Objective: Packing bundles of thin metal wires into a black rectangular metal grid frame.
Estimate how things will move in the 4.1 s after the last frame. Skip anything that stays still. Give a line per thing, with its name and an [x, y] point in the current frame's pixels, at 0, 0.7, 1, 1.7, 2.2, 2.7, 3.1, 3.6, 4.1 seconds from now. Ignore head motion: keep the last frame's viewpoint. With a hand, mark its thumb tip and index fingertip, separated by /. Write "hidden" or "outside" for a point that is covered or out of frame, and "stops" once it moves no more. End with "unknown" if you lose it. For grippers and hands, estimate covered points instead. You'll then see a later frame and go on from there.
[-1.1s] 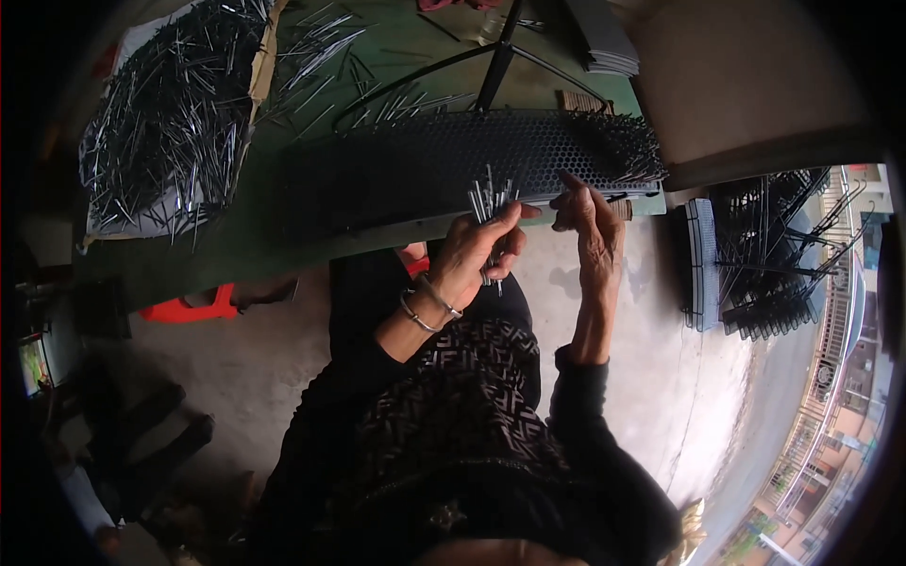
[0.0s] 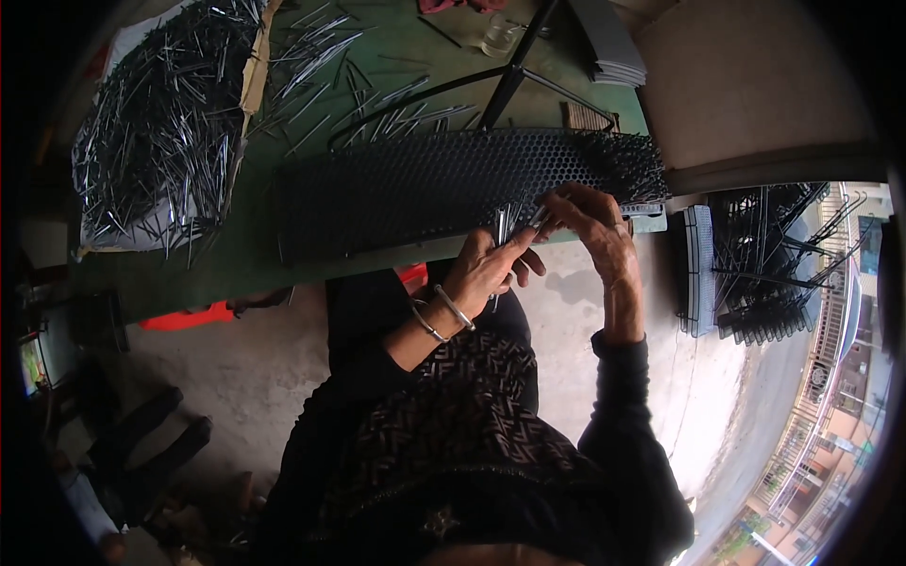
bundle of thin metal wires: [503, 241] [506, 234] [518, 255] [524, 243] [524, 230] [528, 229] [528, 234] [525, 240] [531, 242]
thin metal wire: [538, 218] [562, 201] hidden hidden hidden hidden hidden hidden hidden
left hand: [534, 231]/[543, 242] [533, 213]/[545, 223] [539, 225]/[554, 236] [549, 224]/[560, 237] [544, 226]/[556, 247] [545, 225]/[557, 244] [547, 227]/[559, 241] [553, 234]/[564, 245] [560, 241]/[571, 249]
right hand: [551, 201]/[544, 205] [607, 181]/[600, 176] [631, 146]/[631, 137] [618, 133]/[615, 127] [616, 134]/[615, 129] [600, 126]/[599, 126] [594, 132]/[600, 122] [563, 220]/[557, 211] [573, 219]/[567, 220]

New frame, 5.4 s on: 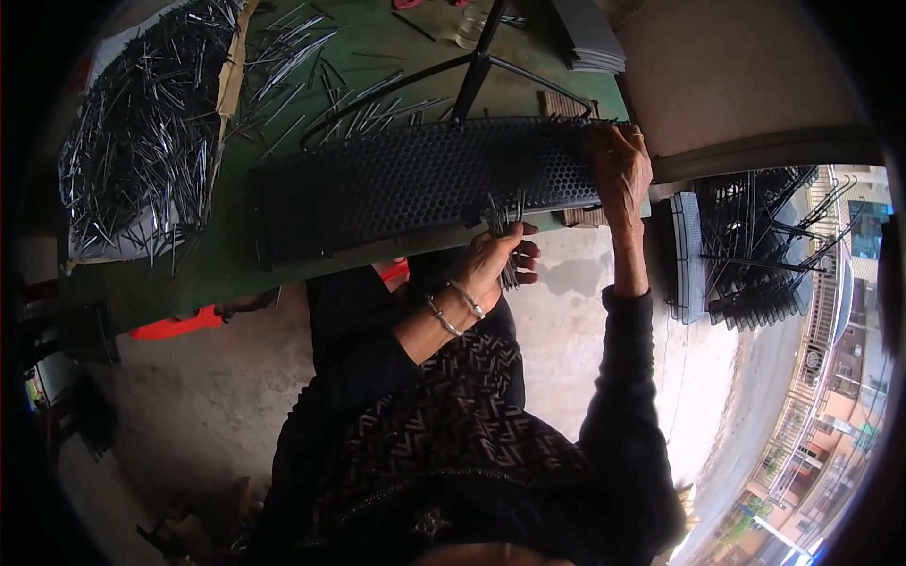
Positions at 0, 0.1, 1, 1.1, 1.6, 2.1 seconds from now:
thin metal wire: hidden hidden [545, 221] [578, 190] hidden hidden
right hand: [596, 135]/[595, 128] [589, 133]/[586, 126] [584, 197]/[575, 202] [618, 178]/[612, 173] [605, 154]/[606, 149] [595, 150]/[600, 140]

